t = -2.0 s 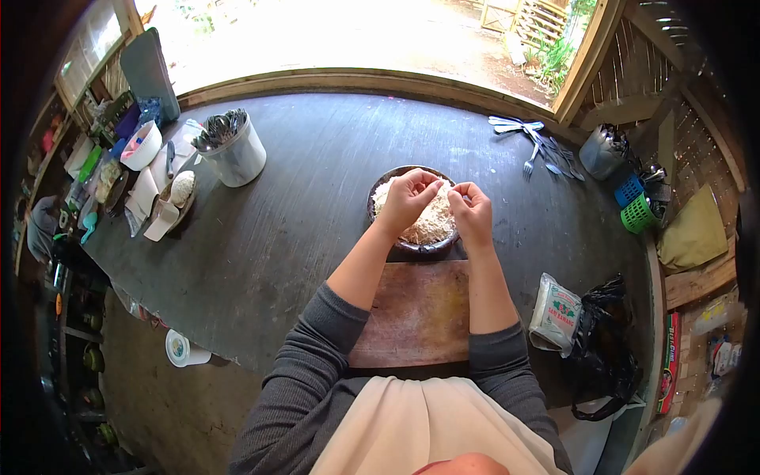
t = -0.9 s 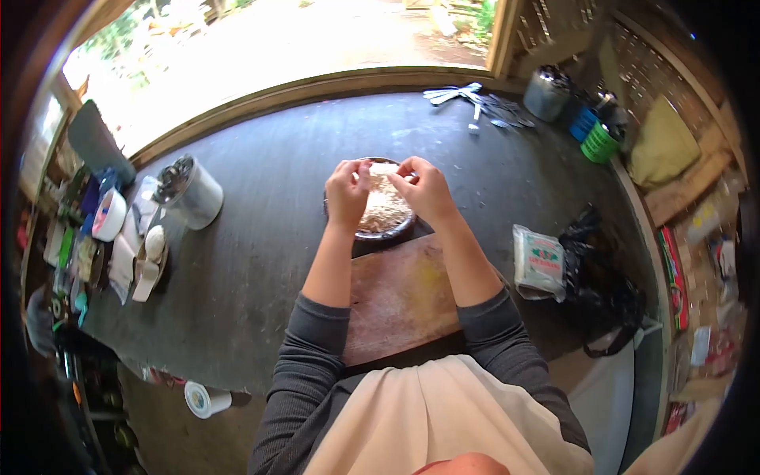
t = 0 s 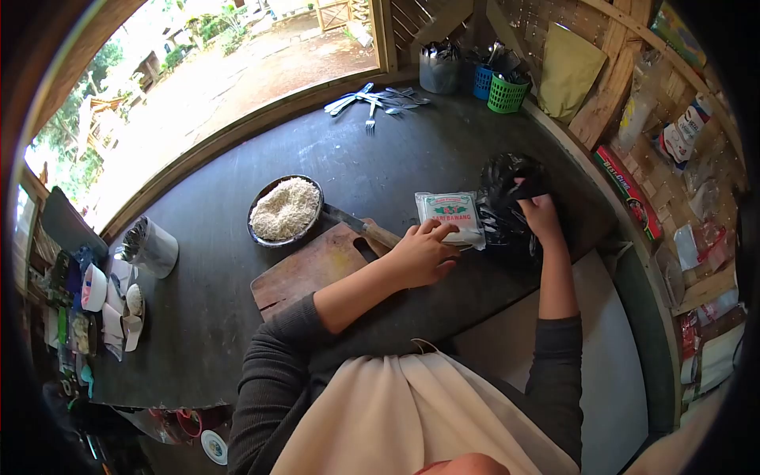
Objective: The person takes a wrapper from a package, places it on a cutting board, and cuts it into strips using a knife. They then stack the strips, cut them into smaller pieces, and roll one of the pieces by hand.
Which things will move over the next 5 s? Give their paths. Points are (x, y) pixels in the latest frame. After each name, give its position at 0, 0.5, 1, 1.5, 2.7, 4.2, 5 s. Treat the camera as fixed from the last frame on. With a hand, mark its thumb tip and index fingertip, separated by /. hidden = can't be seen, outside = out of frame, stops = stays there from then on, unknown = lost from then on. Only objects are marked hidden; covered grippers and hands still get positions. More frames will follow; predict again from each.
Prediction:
kitchen knife with wooden handle: (361, 227) (361, 227) (361, 227) (361, 227) (349, 223) (329, 272) (329, 268)
white square dough wrapper: hidden hidden hidden (454, 273) (312, 292) stops
left hand: (449, 264)/(456, 253) (442, 238)/(456, 222) (436, 241)/(438, 236) (437, 262)/(440, 255) (291, 289)/(286, 288) (311, 303)/(294, 263) (302, 296)/(292, 268)
right hand: (511, 191)/(511, 187) (495, 240)/(496, 228) (460, 237)/(461, 229) (459, 260)/(462, 254) (361, 234)/(362, 217) (356, 280)/(334, 266) (362, 274)/(343, 263)

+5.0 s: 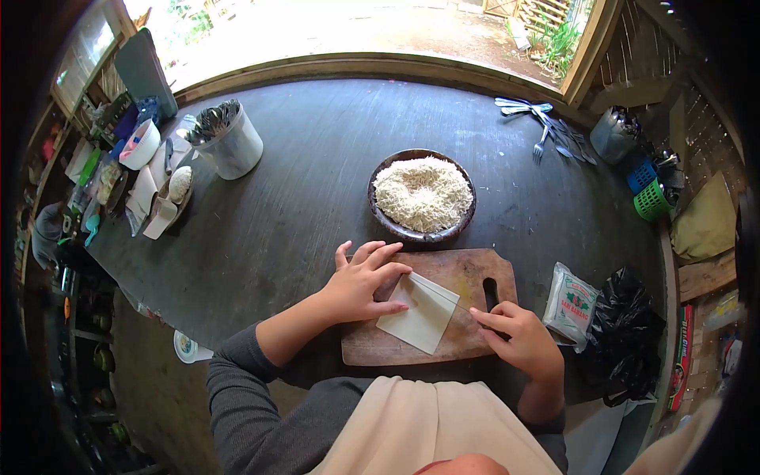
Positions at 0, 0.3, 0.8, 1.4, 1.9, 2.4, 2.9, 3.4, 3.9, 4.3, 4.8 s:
kitchen knife with wooden handle: (458, 305) (455, 304) (453, 306) (462, 312) (466, 311) (475, 316) (481, 319) (498, 331) (479, 322) (449, 313) (447, 314)
left hand: (402, 309)/(405, 269) (403, 295)/(404, 269) (404, 293)/(403, 272) (411, 303)/(416, 264) unknown
right hand: (486, 330)/(475, 309) (487, 331)/(475, 311) (481, 334)/(471, 314) (491, 341)/(479, 319) (499, 335)/(484, 317) (508, 346)/(496, 325) (510, 349)/(499, 327) (528, 363)/(520, 341) (510, 353)/(502, 330) (478, 341)/(465, 320) (476, 338)/(462, 318)

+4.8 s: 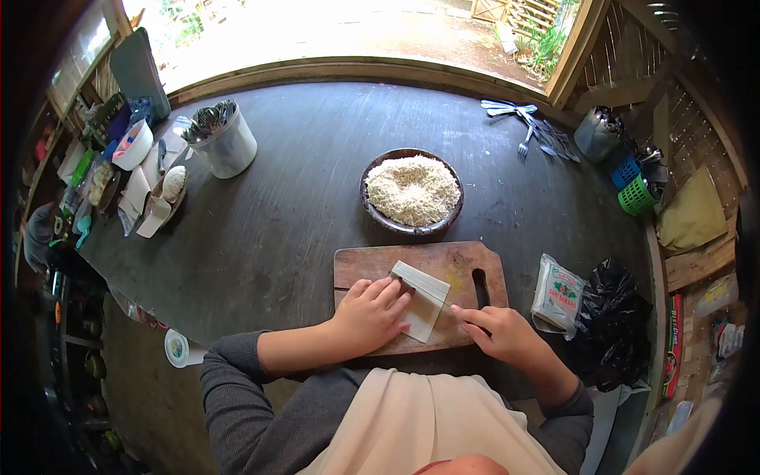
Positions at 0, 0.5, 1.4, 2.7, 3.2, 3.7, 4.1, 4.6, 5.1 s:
kitchen knife with wooden handle: (439, 302) (448, 306) (469, 319) (437, 310) (436, 313) (436, 311) (447, 316) (451, 318) (468, 327)
right hand: (468, 325)/(453, 306) (476, 331)/(463, 313) (498, 348)/(490, 330) (467, 336)/(455, 316) (465, 336)/(452, 316) (464, 336)/(452, 316) (473, 343)/(462, 324) (476, 344)/(466, 324) (494, 355)/(485, 336)

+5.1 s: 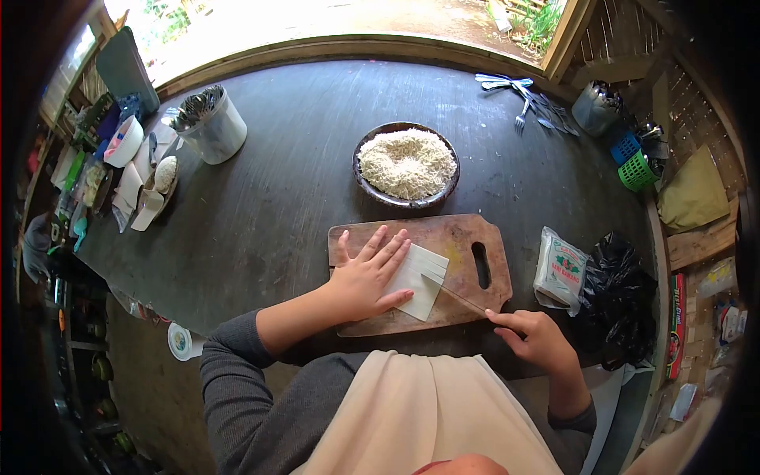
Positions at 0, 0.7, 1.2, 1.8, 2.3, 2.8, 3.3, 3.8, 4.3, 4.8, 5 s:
kitchen knife with wooden handle: (469, 303) (468, 297) (436, 290) (436, 289) (436, 289) (444, 297) (446, 302) (459, 309) (478, 322) (465, 310) (457, 307)
right hand: (497, 332)/(487, 312) (499, 328)/(490, 306) (466, 314)/(452, 295) (466, 313)/(452, 294) (467, 314)/(453, 295) (471, 323)/(459, 302) (469, 329)/(460, 308) (481, 335)/(471, 315) (502, 351)/(495, 332) (486, 340)/(479, 316) (478, 335)/(472, 310)

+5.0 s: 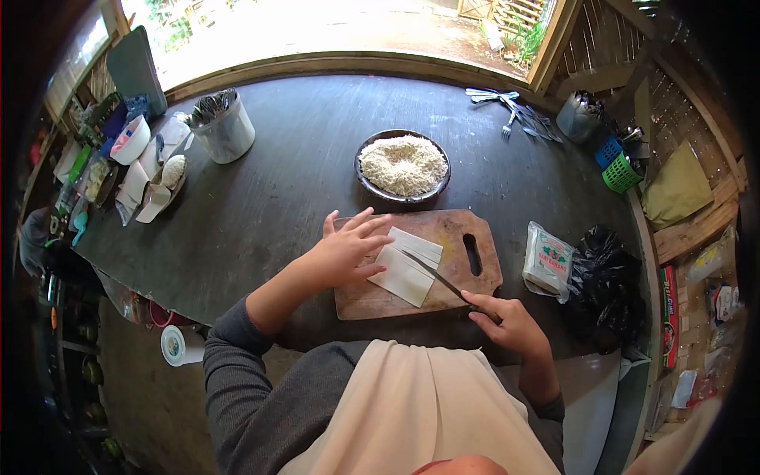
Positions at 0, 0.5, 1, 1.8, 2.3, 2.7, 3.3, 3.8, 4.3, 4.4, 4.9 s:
kitchen knife with wooden handle: (451, 289) (434, 285) (429, 284) (429, 285) (430, 287) (443, 295) (454, 303) (467, 311) (429, 287) (425, 285) (422, 290)
left hand: (382, 263)/(385, 229) (402, 325)/(422, 287) (402, 331)/(420, 301) (403, 331)/(420, 300) (402, 331)/(419, 299) (401, 330)/(421, 300) (402, 331)/(420, 301) (401, 331)/(421, 300) (410, 331)/(420, 299) (413, 329)/(418, 299) (415, 313)/(411, 291)
right hand: (473, 315)/(465, 291) (456, 309)/(448, 284) (454, 310)/(444, 287) (453, 311)/(443, 288) (452, 314)/(442, 290) (468, 321)/(457, 299) (474, 328)/(466, 305) (488, 339)/(481, 317) (457, 311)/(446, 290) (452, 307)/(439, 286) (446, 310)/(435, 287)

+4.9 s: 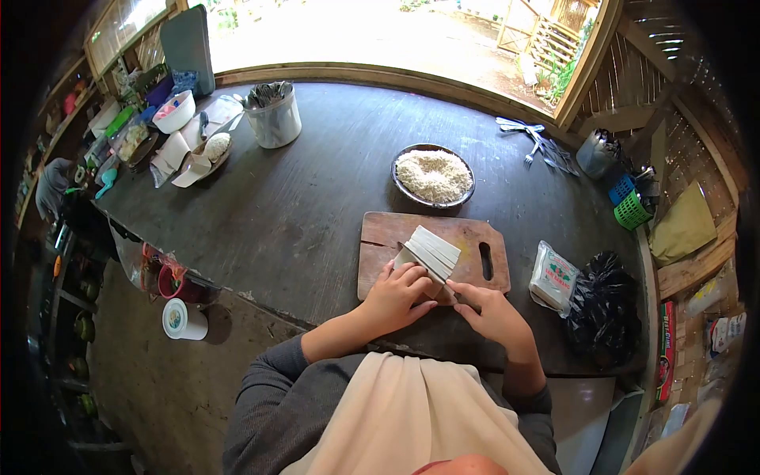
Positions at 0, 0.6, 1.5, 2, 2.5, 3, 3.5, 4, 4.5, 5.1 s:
kitchen knife with wooden handle: (439, 280) (453, 280) (451, 299) (447, 295) (449, 295) (448, 292) (457, 306) (461, 311) (475, 334) (447, 298)
left hand: (429, 304)/(428, 283) (435, 298)/(432, 279) (404, 268)/(408, 264) (424, 284)/(411, 253) (426, 289)/(409, 248) (426, 290)/(408, 248) (424, 289)/(409, 251) (428, 311)/(427, 280) (429, 307)/(428, 278) (416, 291)/(408, 256)
right hand: (459, 301)/(451, 279) (464, 308)/(462, 283) (458, 329)/(460, 306) (457, 324)/(457, 301) (459, 320)/(461, 300) (462, 317)/(462, 300) (473, 331)/(474, 313) (474, 338)/(475, 320) (487, 361)/(489, 342) (460, 324)/(461, 304)

